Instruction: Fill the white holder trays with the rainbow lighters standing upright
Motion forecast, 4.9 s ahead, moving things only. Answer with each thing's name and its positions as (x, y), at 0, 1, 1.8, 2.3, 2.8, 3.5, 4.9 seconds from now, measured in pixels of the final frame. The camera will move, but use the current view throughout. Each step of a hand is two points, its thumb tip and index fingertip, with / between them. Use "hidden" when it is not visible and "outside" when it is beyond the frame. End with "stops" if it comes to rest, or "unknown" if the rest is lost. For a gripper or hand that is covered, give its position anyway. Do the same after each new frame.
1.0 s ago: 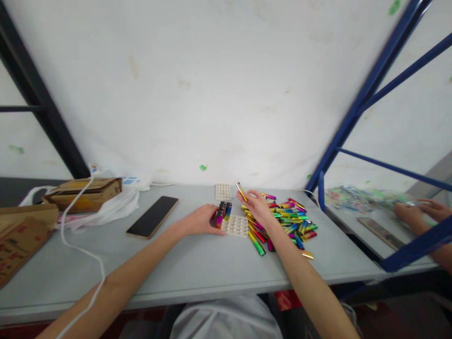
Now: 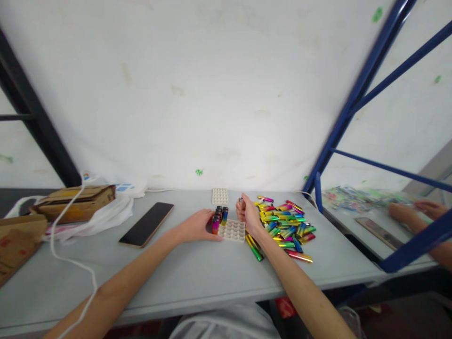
gold rainbow lighter: (241, 202) (225, 217) stops
magenta and gold lighter: hidden hidden hidden hidden (260, 201) (248, 195) (243, 203)
right hand: (241, 193)/(240, 209) (221, 218)/(226, 215) (225, 221)/(233, 220) (232, 210)/(236, 216) (258, 203)/(257, 199) (247, 195)/(244, 198) (234, 200)/(238, 211)

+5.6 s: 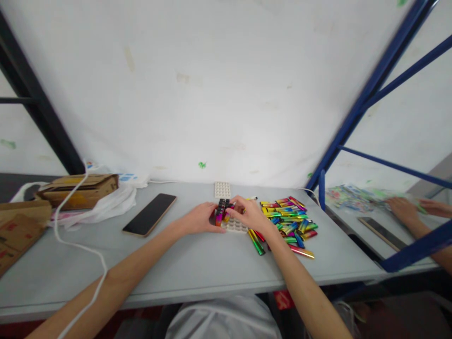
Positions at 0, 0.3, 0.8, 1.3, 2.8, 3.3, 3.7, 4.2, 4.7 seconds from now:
blue and gold lighter: hidden hidden (253, 204) (250, 199) hidden (234, 206) (228, 216) stops
right hand: (227, 210)/(230, 207) (225, 214)/(229, 208) (250, 205)/(249, 204) (250, 202)/(248, 200) unknown

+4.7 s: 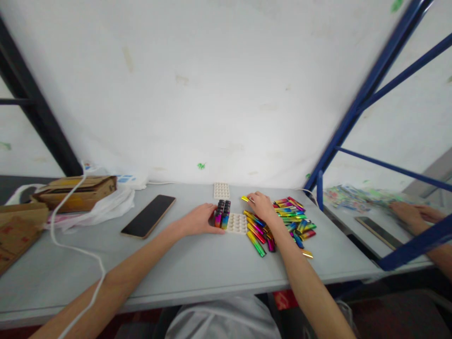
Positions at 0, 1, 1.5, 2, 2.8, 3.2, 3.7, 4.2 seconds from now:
yellow-gold lighter: (247, 199) (245, 199) (247, 201) (244, 199) (235, 207) stops
right hand: (249, 200)/(246, 199) (244, 189)/(241, 193) (245, 193)/(248, 205) (245, 187)/(235, 195) (233, 204)/(235, 202) (231, 208)/(231, 205) (252, 207)/(251, 206) (252, 214)/(252, 214)

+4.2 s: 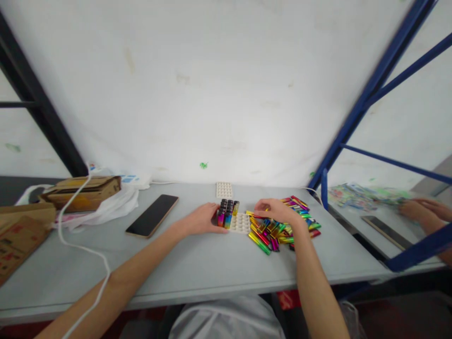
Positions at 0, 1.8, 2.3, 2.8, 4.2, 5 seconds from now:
red and gold lighter: (264, 209) (251, 197) (240, 203) (236, 207) stops
right hand: (255, 212)/(255, 213) (243, 194)/(247, 205) (237, 198)/(234, 200) (236, 206)/(233, 203) (266, 205)/(268, 201) (264, 201)/(263, 197)

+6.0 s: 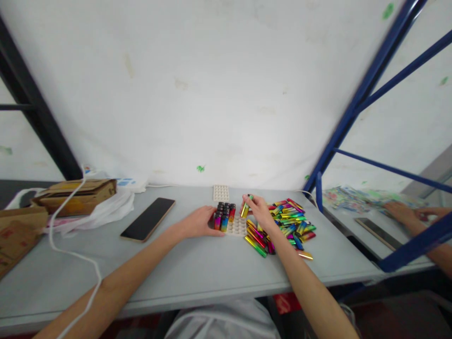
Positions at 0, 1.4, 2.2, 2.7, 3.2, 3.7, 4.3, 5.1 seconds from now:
green and gold lighter: (246, 206) (245, 201) (233, 215) stops
blue and gold lighter: hidden hidden hidden hidden (263, 208) (255, 208) (255, 197) (242, 200)
right hand: (242, 195)/(243, 206) (238, 199)/(236, 202) (230, 212)/(230, 212) (228, 214)/(228, 211) (257, 209)/(255, 210) (249, 211)/(250, 209) (247, 192)/(250, 204) (238, 199)/(235, 206)

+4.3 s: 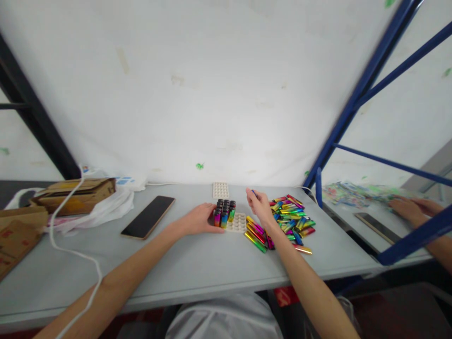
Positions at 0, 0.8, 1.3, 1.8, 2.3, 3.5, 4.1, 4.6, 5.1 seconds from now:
blue and gold lighter: (254, 194) (241, 197) (232, 212) (231, 217) (231, 217) (231, 217) (231, 217) (231, 217) hidden
magenta rainbow lighter: hidden hidden hidden hidden (255, 211) (250, 194) (248, 198) (246, 201) (232, 216)
right hand: (246, 189)/(249, 200) (237, 196)/(235, 203) (228, 214)/(227, 211) (243, 203)/(244, 206) (251, 215)/(249, 214) (243, 191)/(249, 203) unknown

